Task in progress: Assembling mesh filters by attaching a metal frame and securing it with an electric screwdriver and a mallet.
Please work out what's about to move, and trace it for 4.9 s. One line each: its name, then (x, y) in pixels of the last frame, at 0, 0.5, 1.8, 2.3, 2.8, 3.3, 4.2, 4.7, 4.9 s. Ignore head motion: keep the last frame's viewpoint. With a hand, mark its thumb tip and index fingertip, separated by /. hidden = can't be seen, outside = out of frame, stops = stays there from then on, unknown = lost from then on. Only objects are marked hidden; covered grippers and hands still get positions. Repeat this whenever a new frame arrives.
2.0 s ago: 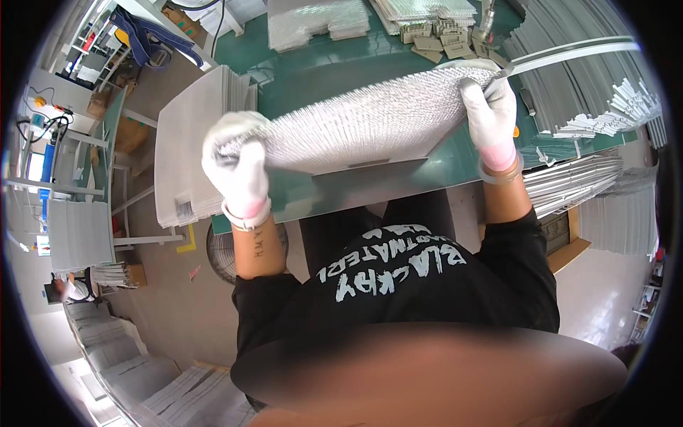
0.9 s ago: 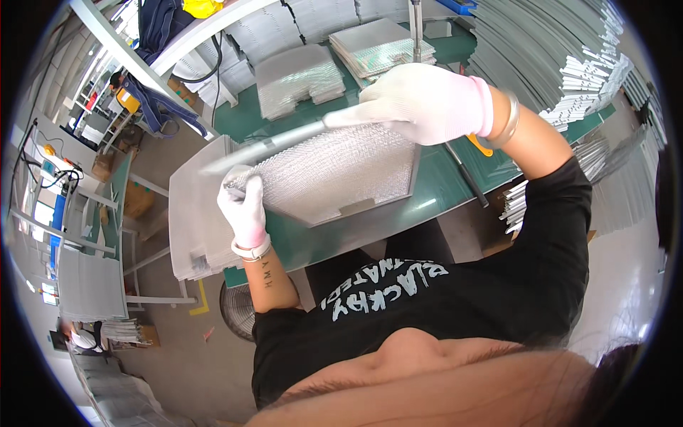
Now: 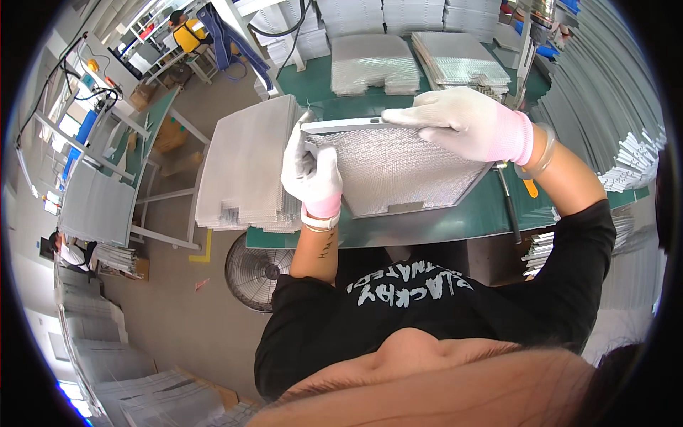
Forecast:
metal-framed mesh filter: (395, 169) (395, 173) (407, 139) (401, 146) (402, 143) (403, 144) (409, 146) (417, 138) (418, 137)
mallet with yellow tip and black handle: (509, 203) (509, 203) (516, 199) (539, 185) (580, 149) (600, 161) (517, 190) (538, 174) (538, 174)
orange and black electric screwdriver with screw feeder: (539, 21) (539, 21) hidden hidden hidden hidden hidden (557, 63) (563, 72)
left hand: (325, 141)/(297, 121) (317, 149)/(289, 131) (327, 104)/(323, 81) (479, 154)/(486, 141) (482, 156)/(475, 138) (483, 159)/(478, 137) (503, 163)/(485, 153) (506, 151)/(495, 151) (509, 149)/(499, 146)
right hand: (435, 132)/(387, 114) (431, 139)/(385, 121) (512, 179)/(519, 163) (538, 220)/(538, 187) (572, 193)/(582, 159) (578, 196)/(599, 160) (517, 198)/(510, 174) outside outside

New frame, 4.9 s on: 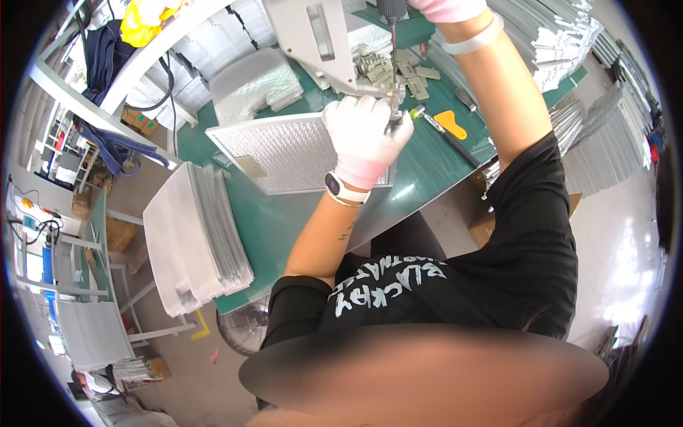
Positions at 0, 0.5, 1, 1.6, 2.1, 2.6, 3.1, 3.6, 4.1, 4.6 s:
metal-framed mesh filter: (301, 154) (298, 156) (298, 168) (302, 158) (305, 149) (340, 212) (379, 221) (409, 241) (410, 247) (417, 249)
orange and black electric screwdriver with screw feeder: (391, 9) (362, 12) (325, 55) (352, 54) (383, 31) (382, 25) (401, 34) (432, 108) (422, 122) (395, 115)
left hand: (404, 115)/(389, 118) (397, 123)/(391, 122) (401, 126)/(395, 116) (398, 130)/(385, 126) (396, 143)/(383, 136) (347, 280)/(347, 276) (364, 190)/(352, 183) (398, 238)/(391, 220) (405, 243)/(400, 228) (406, 243)/(405, 220)
right hand: outside outside outside outside outside outside outside (463, 83)/(421, 59) (421, 123)/(393, 91) (399, 111)/(365, 104)

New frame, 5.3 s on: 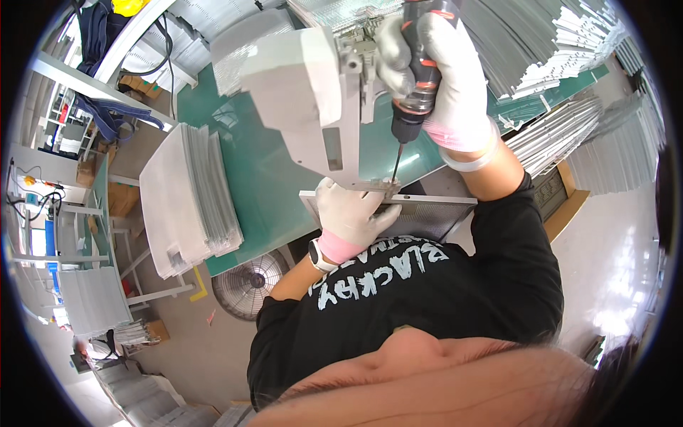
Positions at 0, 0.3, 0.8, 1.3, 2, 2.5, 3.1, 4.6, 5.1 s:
metal-framed mesh filter: (406, 213) (404, 218) (408, 222) (409, 226) (357, 195) hidden hidden hidden hidden
orange and black electric screwdriver with screw feeder: (423, 69) (423, 67) (426, 83) (430, 87) outside stops
notched silver mesh sheet: hidden hidden hidden hidden (156, 225) (173, 198) (171, 196) (312, 139) (308, 139)
thin see-through mesh sheet: hidden hidden hidden hidden hidden hidden hidden (249, 49) (260, 78)
left hand: (391, 205)/(388, 185) (393, 211)/(389, 194) (397, 217)/(398, 197) (399, 220)/(400, 198) (341, 165)/(320, 138) (193, 216)/(167, 221) (202, 222)/(187, 230) (317, 177)/(292, 154) (288, 174)/(270, 156)
right hand: (430, 4)/outside (471, 72)/outside (421, 87)/(383, 46) (446, 98)/(384, 62) (401, 87)/(359, 19) unknown

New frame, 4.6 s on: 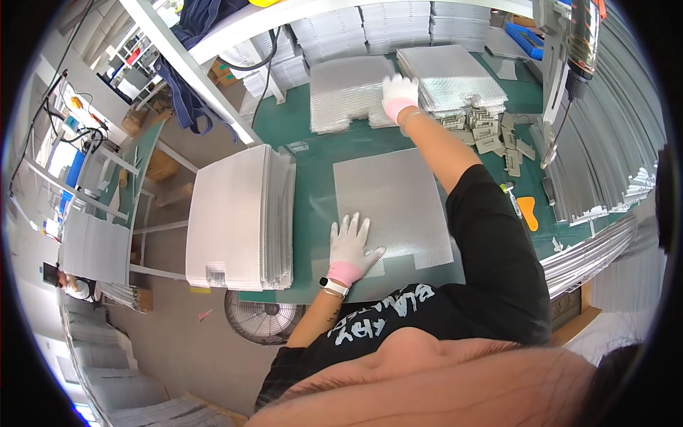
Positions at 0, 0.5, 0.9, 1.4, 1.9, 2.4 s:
thin see-through mesh sheet: (352, 91) (366, 136) (390, 191) (390, 201) (389, 198) (395, 200)
left hand: (381, 248)/(365, 217) (359, 240)/(345, 213) (359, 244)/(333, 219) (359, 246)/(335, 222) (359, 247)/(336, 223) (362, 246)/(358, 219)
right hand: (385, 94)/(389, 80) (443, 133)/(440, 109) (446, 248)/(448, 223) (440, 246)/(443, 222) (439, 245)/(442, 222) (442, 112)/(455, 111)

